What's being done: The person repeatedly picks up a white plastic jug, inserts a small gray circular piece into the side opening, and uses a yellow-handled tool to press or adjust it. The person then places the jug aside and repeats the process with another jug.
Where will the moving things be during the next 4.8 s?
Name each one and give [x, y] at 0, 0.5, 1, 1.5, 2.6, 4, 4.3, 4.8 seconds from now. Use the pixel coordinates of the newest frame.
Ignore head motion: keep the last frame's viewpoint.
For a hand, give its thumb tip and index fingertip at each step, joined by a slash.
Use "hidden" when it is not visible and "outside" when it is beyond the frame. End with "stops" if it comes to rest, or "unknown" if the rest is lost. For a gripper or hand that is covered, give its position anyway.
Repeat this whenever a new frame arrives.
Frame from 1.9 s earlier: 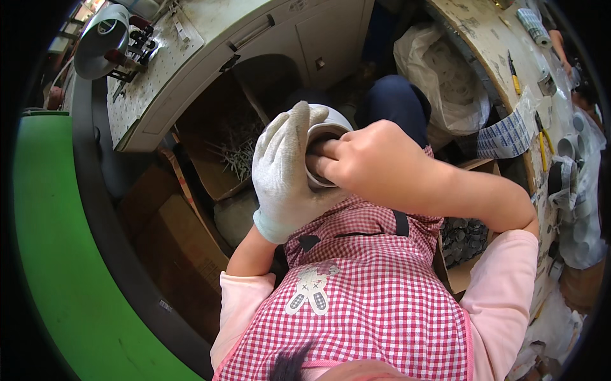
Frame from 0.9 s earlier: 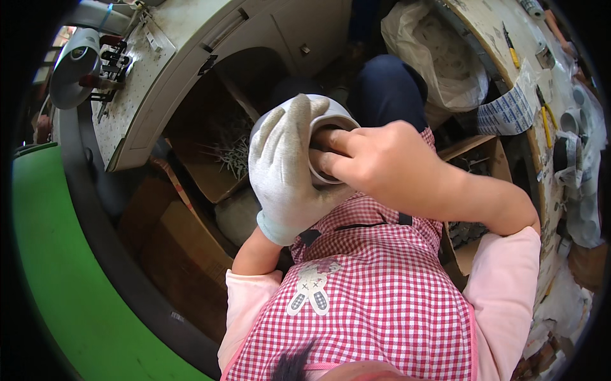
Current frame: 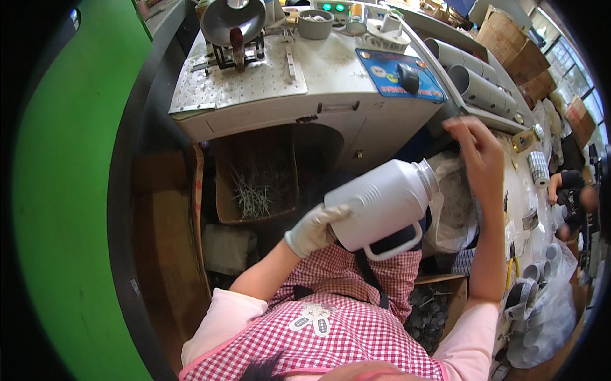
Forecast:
white plastic jug: [380, 203] [381, 226] [372, 221] [360, 210] [368, 219] [377, 220] [372, 214] [357, 206]
left hand: [346, 210]/[360, 203] [347, 242]/[364, 226] [326, 230]/[345, 215] [328, 232]/[333, 218] [331, 237]/[345, 232] [342, 239]/[353, 232] [338, 225]/[346, 222] [326, 220]/[331, 213]
right hand: [448, 126]/[440, 126] [255, 19]/[288, 10] [511, 218]/[509, 219] [476, 271]/[480, 273] [424, 300]/[423, 304] [450, 271]/[453, 270] [421, 312]/[426, 313] [417, 304]/[422, 302]

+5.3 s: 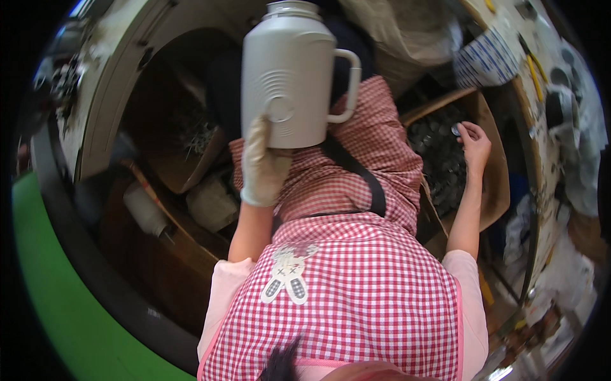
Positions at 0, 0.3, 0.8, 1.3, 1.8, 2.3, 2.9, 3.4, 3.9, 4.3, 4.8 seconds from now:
white plastic jug: [288, 80] [294, 83] [293, 86] [293, 90] [283, 84] [297, 79] [297, 89] [311, 92] [316, 92] [306, 79] [260, 93]
yellow-handled knife: [489, 5] [489, 5] [489, 5] [489, 5] [489, 5] [489, 5] [489, 5] [489, 5] [489, 5] [489, 5] outside
small gray disc: [456, 130] [429, 105] [306, 114] [307, 115] [287, 103] [284, 112] [258, 122] [267, 120] [273, 122] [265, 111] [254, 113]
left hand: [252, 123]/[264, 106] [293, 131]/[291, 104] [296, 122]/[301, 108] [296, 117]/[293, 100] [290, 114]/[285, 97] [271, 117]/[282, 83] [251, 123]/[272, 89] [261, 120]/[281, 92] [263, 120]/[284, 97] [258, 109]/[275, 90] [247, 120]/[248, 100]
right hand: [459, 128]/[461, 126] [434, 110]/[428, 101] [309, 110]/[314, 104] [301, 104]/[339, 90] [300, 105]/[334, 86] [66, 61]/[89, 26] unknown

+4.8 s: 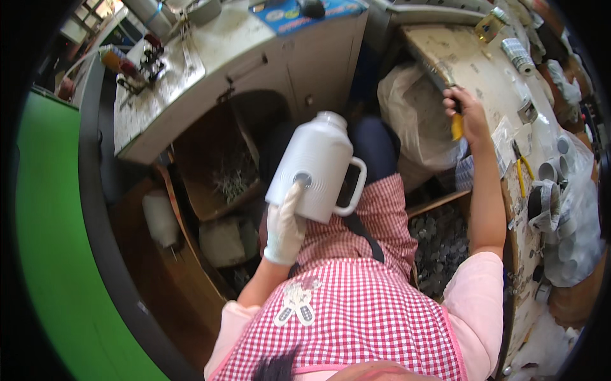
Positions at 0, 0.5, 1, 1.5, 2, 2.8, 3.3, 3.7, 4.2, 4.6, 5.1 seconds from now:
white plastic jug: [311, 167] [315, 168] [317, 168] [315, 163] [326, 156] [137, 111] [113, 61] [117, 66] hidden hidden hidden
white plastic jug: [160, 218] [160, 218] [160, 218] [160, 218] [160, 218] [160, 218] [160, 218] [160, 218] [160, 218] [164, 210] [241, 201]
yellow-handled knife: [455, 112] hidden hidden hidden [395, 138] [471, 111] [491, 104] stops
small gray disc: [303, 180] [324, 175] [326, 173] [323, 168] [300, 179] [146, 134] hidden hidden hidden hidden hidden
thin plastic sprue: [174, 253] [174, 253] [174, 253] [174, 253] [174, 253] [174, 253] [174, 253] [174, 253] [174, 253] [170, 242] [162, 218]
left hand: [298, 184]/[300, 168] [313, 187]/[319, 175] [313, 186]/[318, 174] [311, 178]/[319, 171] [298, 170]/[298, 161] [128, 164]/[112, 153] [96, 68]/[90, 75] [97, 72]/[101, 74] [136, 216]/[137, 221] [162, 237]/[165, 234] [185, 231]/[191, 219]
right hand: [455, 91]/[447, 86] [348, 193]/[329, 176] [361, 199]/[333, 175] [353, 178]/[343, 158] [376, 129]/[383, 109] [475, 91]/[489, 92] [359, 136]/[358, 123] [356, 135]/[355, 125] [404, 146]/[401, 134] [365, 148]/[360, 139] [334, 131]/[315, 130]

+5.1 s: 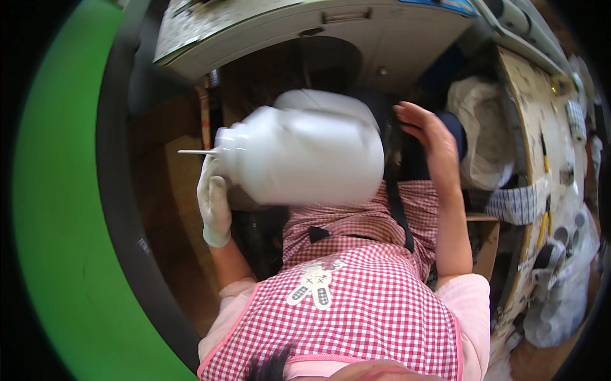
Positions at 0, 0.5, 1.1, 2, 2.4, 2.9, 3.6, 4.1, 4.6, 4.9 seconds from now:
white plastic jug: [301, 155] [350, 180] [320, 154] [316, 142] [306, 142] [250, 101] [265, 97] [370, 159] [386, 168] [386, 173]
yellow-handled knife: [545, 155] [545, 155] [512, 128] [410, 216] [382, 204] [546, 148] [547, 163] stops
thin plastic sprue: [198, 151] [232, 159] [291, 172] [367, 211] [345, 191] hidden hidden hidden hidden hidden
left hand: [224, 173]/[232, 159] [318, 151]/[327, 138] [327, 199]/[321, 157] [363, 201]/[361, 188] [340, 185]/[341, 170] [248, 109]/[232, 94] [277, 106]/[264, 98] [383, 197]/[378, 122] [405, 208]/[414, 144] [403, 217]/[415, 149]
right hand: [430, 120]/[405, 109] [461, 162]/[462, 148] [514, 112]/[504, 99] [383, 184]/[396, 214] [358, 183]/[359, 203] [545, 143]/[550, 148] [485, 117]/[485, 120] [435, 157]/[415, 133] [398, 205]/[394, 186] [405, 222]/[411, 211]

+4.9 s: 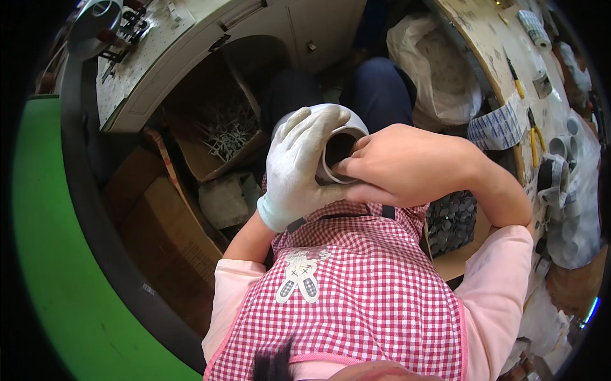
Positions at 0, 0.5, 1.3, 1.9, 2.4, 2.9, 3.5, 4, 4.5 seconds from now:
white plastic jug: [95, 27] [95, 27] hidden outside hidden hidden hidden hidden hidden
white plastic jug: [329, 143] [313, 118] [352, 134] [363, 134] [364, 133] [335, 132] [315, 105] [325, 106] [345, 108]
left hand: [355, 181]/[331, 110] [272, 147]/[292, 125] [306, 149]/[330, 129] [317, 148]/[335, 134] [317, 146]/[336, 134] [282, 147]/[292, 132] [300, 148]/[277, 124] [309, 146]/[287, 123] [326, 144]/[328, 127]
right hand: [356, 186]/[362, 173] [361, 37]/[364, 43] unknown

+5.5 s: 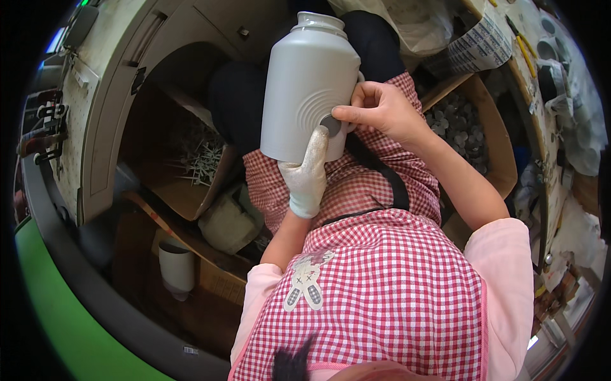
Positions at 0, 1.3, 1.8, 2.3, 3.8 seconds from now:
white plastic jug: [309, 92] [300, 89] [279, 86] [266, 93] [272, 66]
yellow-handled knife: outside outside outside [405, 66] [384, 25]
small gray disc: [330, 125] [301, 115] [268, 106] [266, 92] [264, 113]
left hand: [322, 131]/[311, 113] [294, 139]/[295, 109] [274, 107]/[265, 92] [249, 119]/[268, 98] [212, 136]/[206, 120]
right hand: [337, 114]/[354, 115] [312, 116]/[343, 91] outside [370, 22]/[344, 18] outside

